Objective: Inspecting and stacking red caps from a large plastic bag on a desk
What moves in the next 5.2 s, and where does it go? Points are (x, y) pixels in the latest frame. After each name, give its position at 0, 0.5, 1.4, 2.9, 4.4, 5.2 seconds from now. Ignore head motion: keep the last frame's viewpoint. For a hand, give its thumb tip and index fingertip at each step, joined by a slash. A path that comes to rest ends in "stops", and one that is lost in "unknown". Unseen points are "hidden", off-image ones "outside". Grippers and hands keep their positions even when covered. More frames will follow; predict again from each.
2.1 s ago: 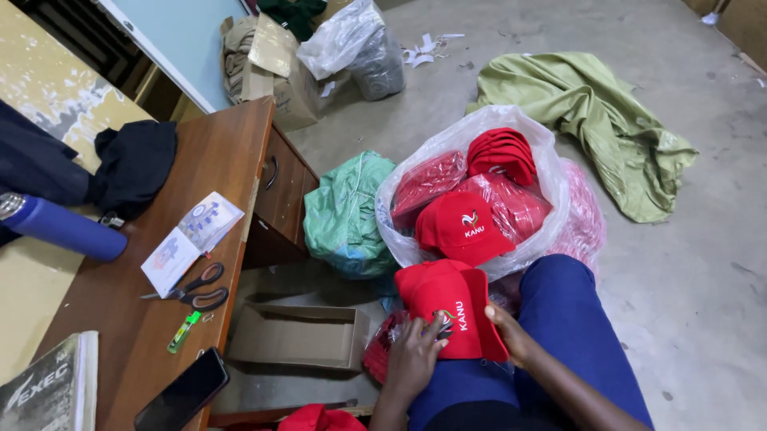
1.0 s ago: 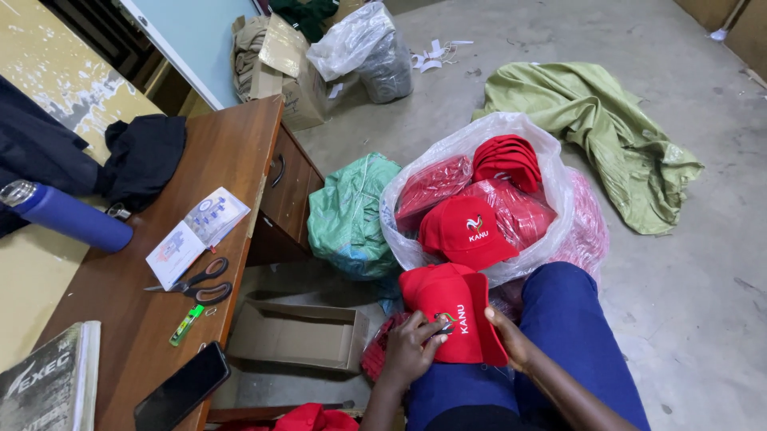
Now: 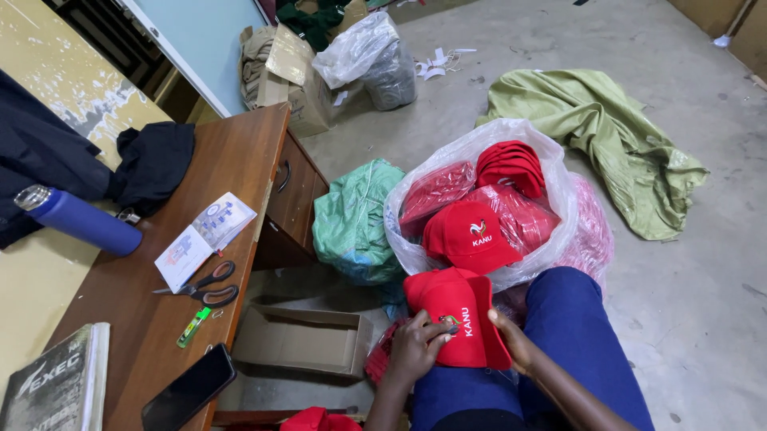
red KANU cap: (464, 322) (465, 322) (468, 318) (477, 225) stops
red KANU cap: (421, 284) (421, 284) (421, 284) (462, 304) (469, 323) (463, 320)
small thread snips: (446, 329) (446, 332) (418, 340) (488, 350) hidden (454, 341)
left hand: (449, 334)/(452, 323) (446, 336)/(448, 321) (429, 332)/(419, 316) (494, 349)/(485, 340) (443, 334)/(443, 321) (462, 344)/(457, 325)
right hand: (490, 311)/(468, 304) (493, 313)/(468, 308) (507, 307)/(481, 302) (499, 343)/(471, 324) (505, 344)/(473, 318) (493, 333)/(468, 310)

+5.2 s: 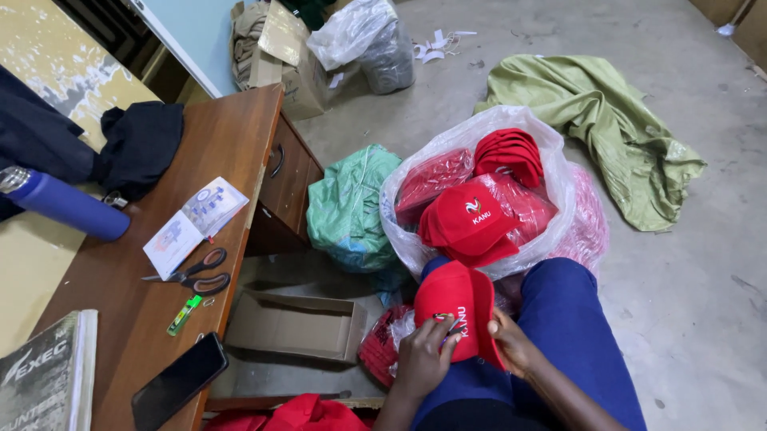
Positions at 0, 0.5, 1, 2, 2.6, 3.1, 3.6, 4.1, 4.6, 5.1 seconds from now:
right hand: (489, 326)/(464, 302) (481, 324)/(459, 311) (482, 326)/(461, 312) (482, 327)/(459, 315) (485, 314)/(463, 312) (481, 317)/(461, 312) (484, 314)/(462, 309) stops

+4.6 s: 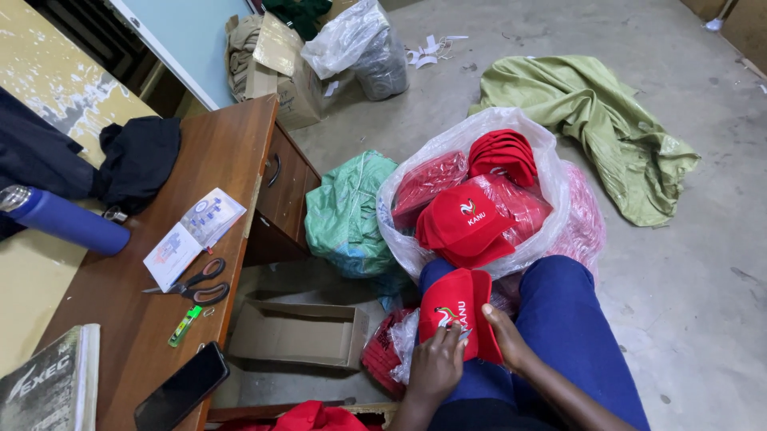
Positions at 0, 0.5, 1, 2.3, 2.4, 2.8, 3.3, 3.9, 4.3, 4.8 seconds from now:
small thread snips: (460, 335) (454, 334) (445, 332) (445, 329) (446, 330) (438, 333) (444, 330) (411, 336) hidden hidden
left hand: (464, 341)/(461, 326) (456, 342)/(453, 322) (448, 339)/(447, 321) (446, 338)/(449, 323) (447, 337)/(448, 322) (449, 337)/(445, 318) (446, 337)/(448, 320) (434, 333)/(422, 311) (414, 331)/(408, 303) (398, 335)/(394, 314)
right hand: (483, 305)/(460, 308) (485, 310)/(461, 303) (486, 308)/(459, 302) (485, 317)/(460, 300) (486, 315)/(459, 303) (486, 314)/(457, 305) (487, 314)/(458, 305) (493, 308)/(465, 305) (493, 307)/(470, 302) (496, 306)/(474, 298)

